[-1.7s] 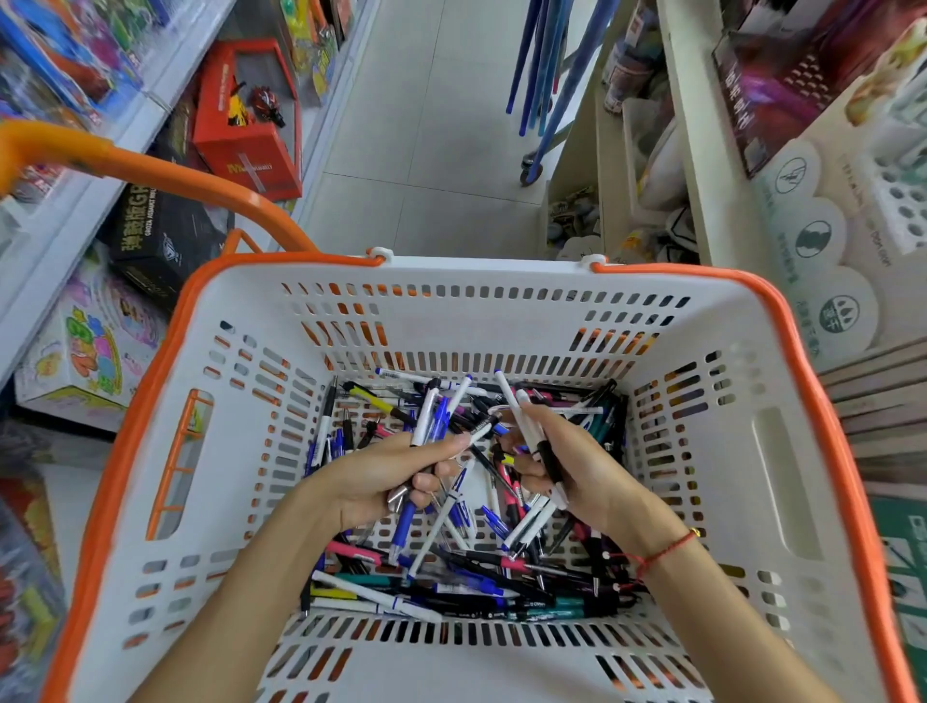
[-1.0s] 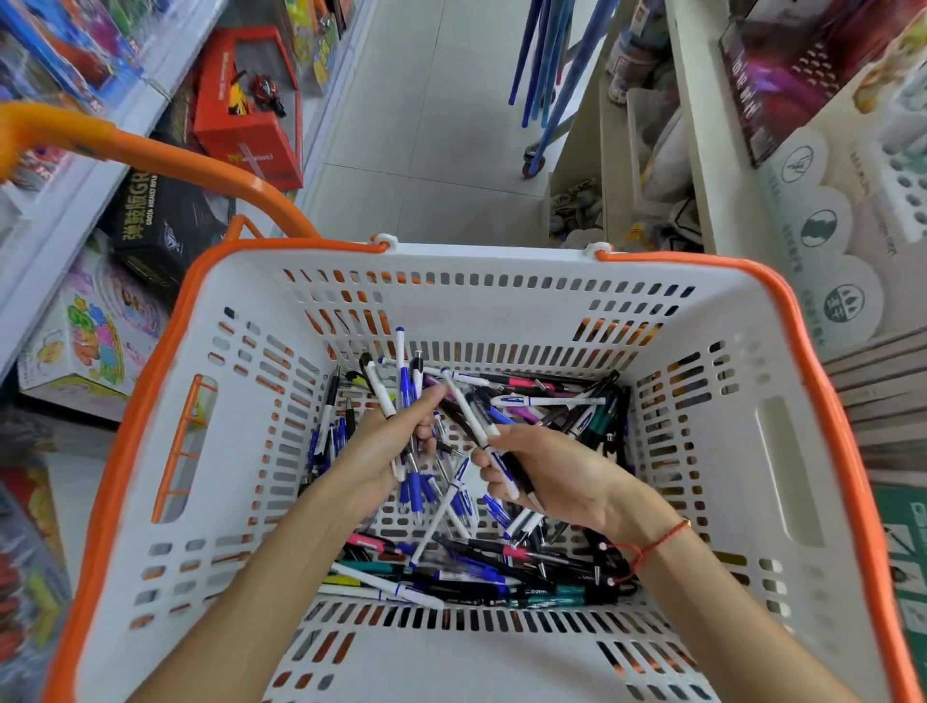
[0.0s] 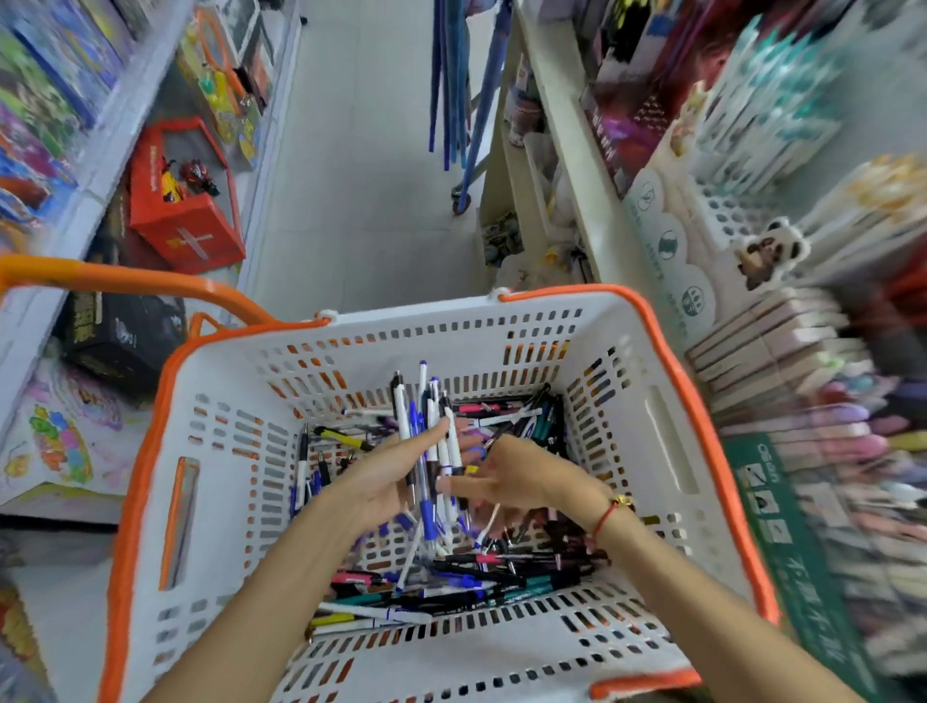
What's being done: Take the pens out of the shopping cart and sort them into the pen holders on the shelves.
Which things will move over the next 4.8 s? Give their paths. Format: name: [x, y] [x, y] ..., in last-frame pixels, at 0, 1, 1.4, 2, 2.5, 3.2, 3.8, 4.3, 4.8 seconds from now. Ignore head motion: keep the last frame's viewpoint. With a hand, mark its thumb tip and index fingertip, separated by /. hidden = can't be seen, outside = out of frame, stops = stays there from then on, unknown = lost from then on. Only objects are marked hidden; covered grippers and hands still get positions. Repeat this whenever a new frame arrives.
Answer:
white pen with blue end: [446, 461] [829, 341] outside outside outside hidden outside stops
white pen with blue end: [423, 391] [861, 252] outside outside outside outside outside outside outside
translucent blue pen: [422, 471] [780, 378] outside outside outside outside outside outside outside
white pen with black grip: [403, 423] [780, 292] outside outside outside outside outside outside outside
left hand: [462, 421]/[455, 429] [913, 321]/[878, 341] outside outside outside outside outside outside outside
right hand: [437, 480]/[464, 499] outside/[924, 312] outside outside outside unknown

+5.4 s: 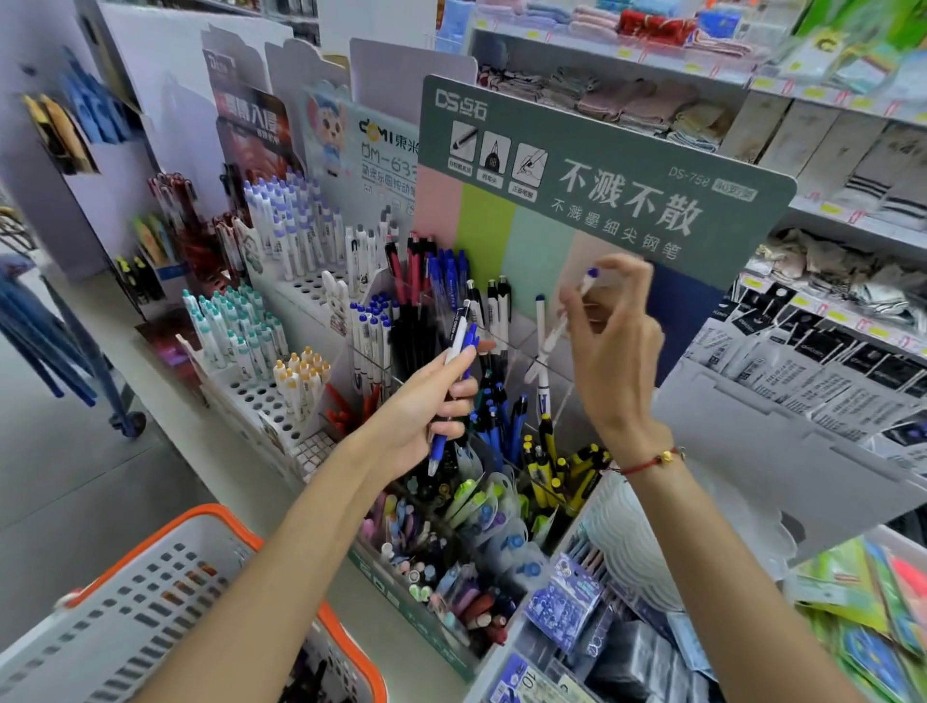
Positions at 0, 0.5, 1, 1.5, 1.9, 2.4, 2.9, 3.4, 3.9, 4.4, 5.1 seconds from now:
translucent blue pen: [452, 403] [458, 401] [504, 283] [468, 278] [453, 271] [453, 271] hidden hidden hidden hidden hidden
white pen with black grip: [453, 355] [458, 365] [390, 336] [410, 340] [444, 333] [514, 307] [485, 318] hidden hidden hidden hidden
left hand: [473, 350]/[497, 347] [472, 341]/[484, 364] [409, 323]/[431, 314] [409, 338]/[431, 336] [446, 323]/[468, 322] [433, 341]/[465, 309] [403, 358]/[434, 319] [154, 607]/[169, 578] outside outside outside
right hand: [567, 285]/[602, 256] [484, 309]/[483, 317] [557, 239]/[552, 236] [469, 258]/[471, 251] [460, 264]/[467, 261] [511, 286]/[519, 259] [482, 303]/[478, 273] [245, 578]/[235, 574] outside/[180, 692] outside outside

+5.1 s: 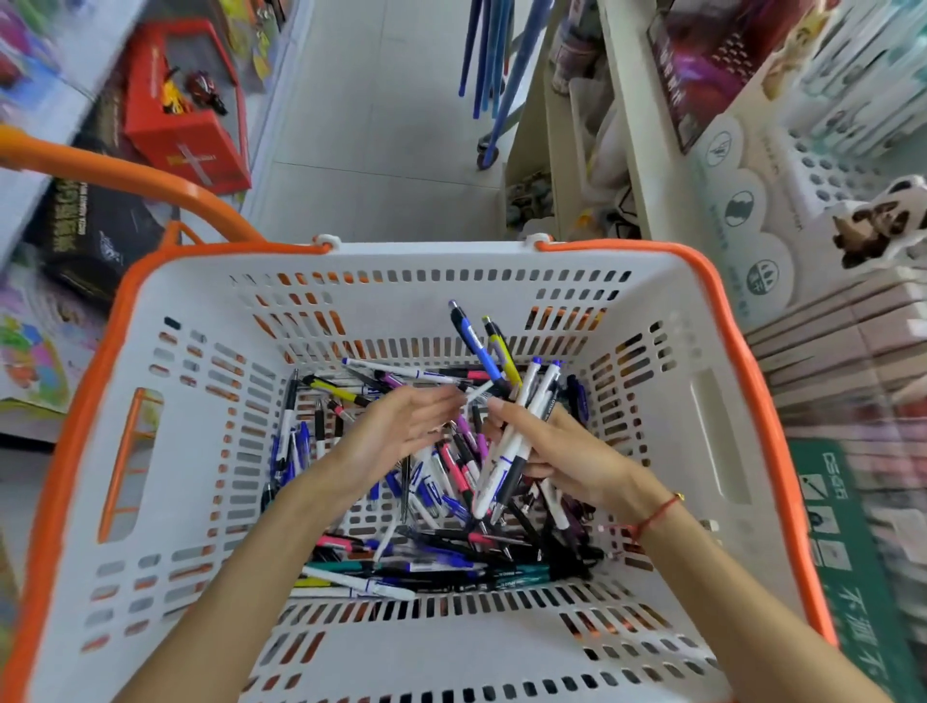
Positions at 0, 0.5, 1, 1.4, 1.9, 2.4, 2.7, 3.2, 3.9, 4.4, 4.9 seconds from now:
white pen with black grip: [555, 507] [551, 535] [551, 531] [536, 518] [528, 543] [552, 526] [570, 507] [552, 543] [546, 532] [552, 535] [542, 511]
white pen with black grip: [527, 442] [496, 478] [515, 463] [530, 446] [509, 453] [525, 447] [540, 432] [510, 491] [519, 450] [525, 464] [545, 418]
white pen with blue end: hidden hidden hidden hidden hidden hidden hidden [498, 499] [510, 450] [512, 457] [534, 413]
white pen with blue end: [504, 435] [473, 493] [499, 470] [513, 446] [484, 450] [479, 447] [505, 432] [467, 506] [475, 454] [454, 452] [414, 431]
black pen: hidden hidden hidden hidden hidden hidden hidden [486, 520] [480, 487] [489, 487] [485, 417]
yellow pen with black grip: [504, 358] [431, 406] [406, 410] [399, 415] [405, 438] [410, 461] [388, 444] [397, 417] hidden hidden hidden
blue pen with black grip: [477, 348] [406, 405] [385, 412] [380, 425] [416, 455] [397, 433] [371, 419] [373, 409] [414, 452] [427, 439] [390, 417]
white pen with black grip: hidden hidden hidden hidden [470, 486] [458, 426] [447, 408] [420, 418] [433, 451] [417, 460] [402, 469]
left hand: [433, 390]/[461, 386] [420, 364]/[443, 389] [407, 379]/[420, 370] [421, 375]/[445, 385] [485, 446]/[473, 470] [458, 430]/[444, 432] [438, 415]/[431, 431] [415, 363]/[441, 396] [487, 443]/[456, 478] [480, 434]/[476, 473] [442, 392]/[441, 428]
right hand: [486, 402]/[494, 435] [457, 461]/[433, 471] [467, 411]/[444, 441] [504, 377]/[506, 419] [483, 402]/[482, 437] [494, 402]/[473, 428] [504, 391]/[493, 377] [451, 453]/[430, 472] [475, 411]/[470, 438] [474, 409]/[465, 447] [526, 368]/[497, 386]

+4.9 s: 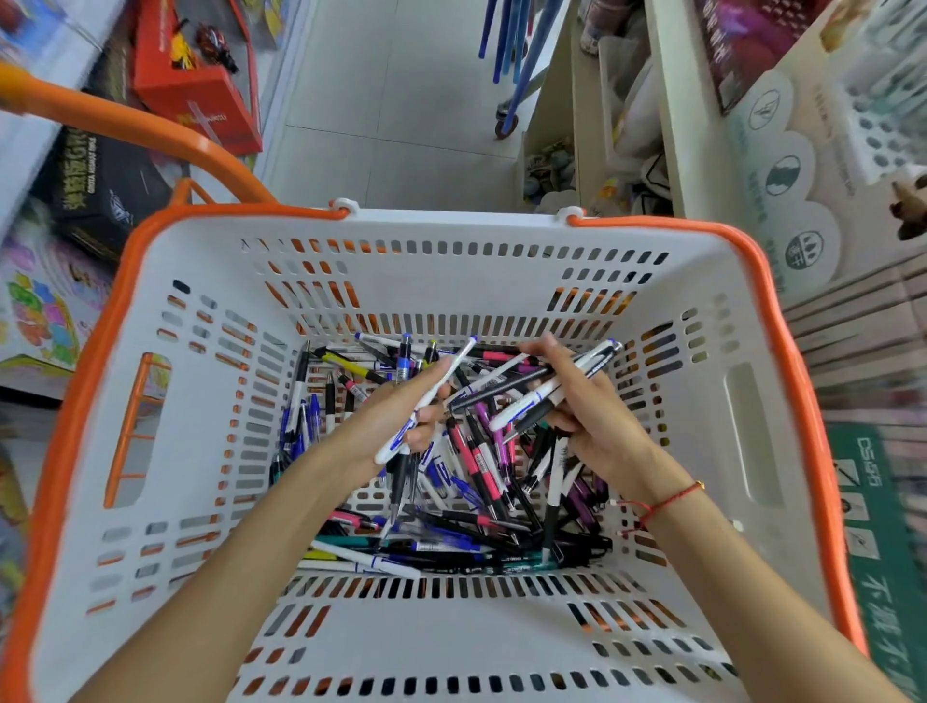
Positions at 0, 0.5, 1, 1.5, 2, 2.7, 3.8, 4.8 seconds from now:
white pen with black grip: [555, 486] [538, 496] [519, 505] [551, 516] [544, 512] [554, 518] [550, 529] [510, 493]
white pen with black grip: [562, 391] [548, 403] [540, 406] [540, 414] [517, 412] [528, 426] [476, 454] [464, 455]
white pen with blue end: [550, 386] [548, 391] [528, 402] [531, 410] [511, 391] [528, 408] [464, 451] [446, 469]
white pen with blue end: [426, 400] [418, 395] [415, 382] [401, 406] [420, 434] hidden hidden [432, 506]
black pen: [500, 388] [494, 374] [466, 356] [405, 353] [421, 384] hidden hidden hidden
yellow pen with black grip: hidden [402, 359] [393, 346] [373, 344] hidden hidden hidden hidden
blue pen with black grip: [401, 384] [391, 377] [384, 360] [364, 363] [390, 376] [430, 481] [407, 439] [421, 447]
white pen with black grip: [412, 437] [396, 446] [403, 432] [389, 427] [410, 441] [422, 526] [388, 482] [408, 490]
left hand: [456, 360]/[454, 398] [463, 360]/[469, 361] [470, 359]/[467, 337] [399, 326]/[423, 345] [428, 345]/[439, 376] [478, 485]/[463, 505] [485, 436]/[460, 472] [481, 448]/[490, 453]
right hand: [545, 339]/[513, 357] [527, 349]/[504, 372] [517, 351]/[480, 382] [505, 374]/[496, 392] [508, 373]/[503, 389] [528, 383]/[523, 405] [476, 419]/[488, 441] [567, 353]/[531, 371]

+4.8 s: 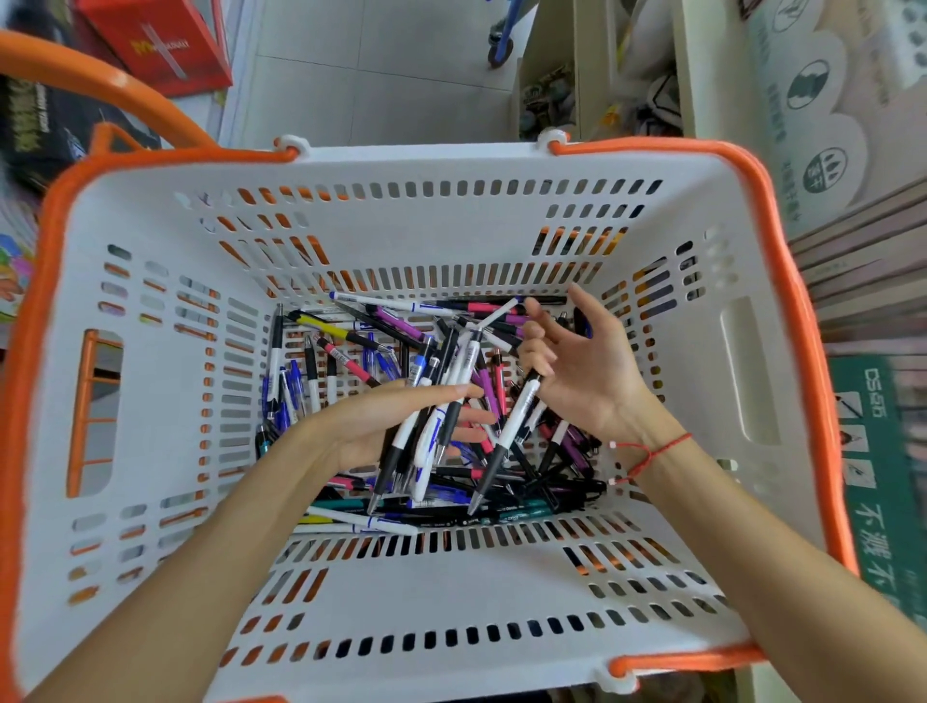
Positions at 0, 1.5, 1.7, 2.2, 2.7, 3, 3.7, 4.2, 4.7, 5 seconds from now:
white pen with black grip: [505, 435] outside outside hidden hidden hidden hidden hidden hidden hidden
white pen with blue end: [426, 449] outside outside outside outside outside outside outside outside outside
blue pen with black grip: [413, 391] outside outside outside hidden hidden hidden hidden hidden hidden
white pen with black grip: [401, 435] outside outside outside outside hidden hidden outside outside hidden
left hand: [475, 391]/[485, 397] outside outside unknown
right hand: [564, 290]/[526, 310] outside outside unknown

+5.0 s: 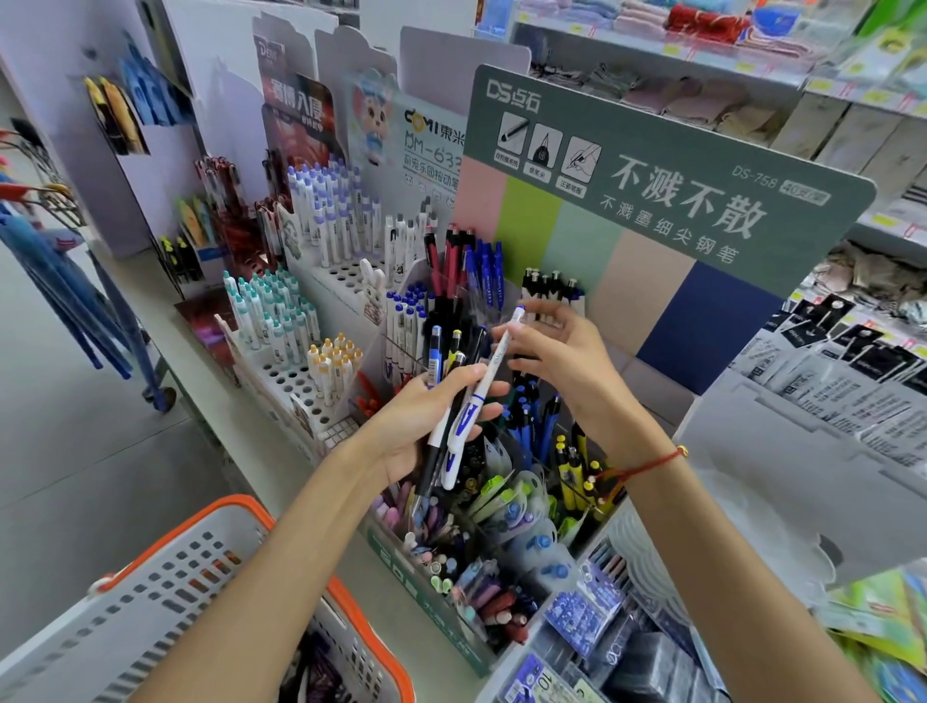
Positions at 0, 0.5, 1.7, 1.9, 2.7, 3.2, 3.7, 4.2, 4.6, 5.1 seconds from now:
white pen with blue end: [485, 384] [614, 297] [583, 357] [583, 357] hidden hidden hidden hidden hidden hidden
white pen with blue end: [456, 435] [457, 407] [573, 321] [657, 289] hidden hidden [590, 354] stops
black pen: hidden [455, 356] [488, 368] [498, 368] [511, 373] [529, 290] [455, 333] hidden hidden hidden
yellow pen with black grip: [455, 362] [440, 356] [481, 353] [488, 353] [506, 358] [403, 351] [391, 369] [459, 379] [618, 367] [589, 434]
blue pen with black grip: [433, 380] [424, 370] [460, 366] [469, 374] [473, 393] [382, 372] [367, 392] [423, 394] [445, 397] [466, 409]
white pen with black grip: [436, 435] [435, 421] [480, 411] [485, 415] [488, 419] [410, 384] [391, 408] [433, 427] [461, 429] [479, 430]
left hand: [484, 361]/[504, 371] [475, 349]/[487, 350] [500, 335]/[514, 351] [512, 340]/[521, 361] [521, 363]/[544, 362] [410, 325]/[434, 317] [398, 351]/[425, 339] [467, 363]/[502, 363] [474, 354]/[496, 357] [491, 376]/[486, 380]
right hand: [511, 322]/[517, 309] [663, 258]/[688, 241] [629, 274]/[629, 270] [710, 252]/[722, 238] [524, 311]/[526, 320] [563, 256]/[570, 234] [448, 333]/[454, 315] [474, 334]/[471, 333] [656, 295]/[653, 289] [589, 386]/[601, 390]

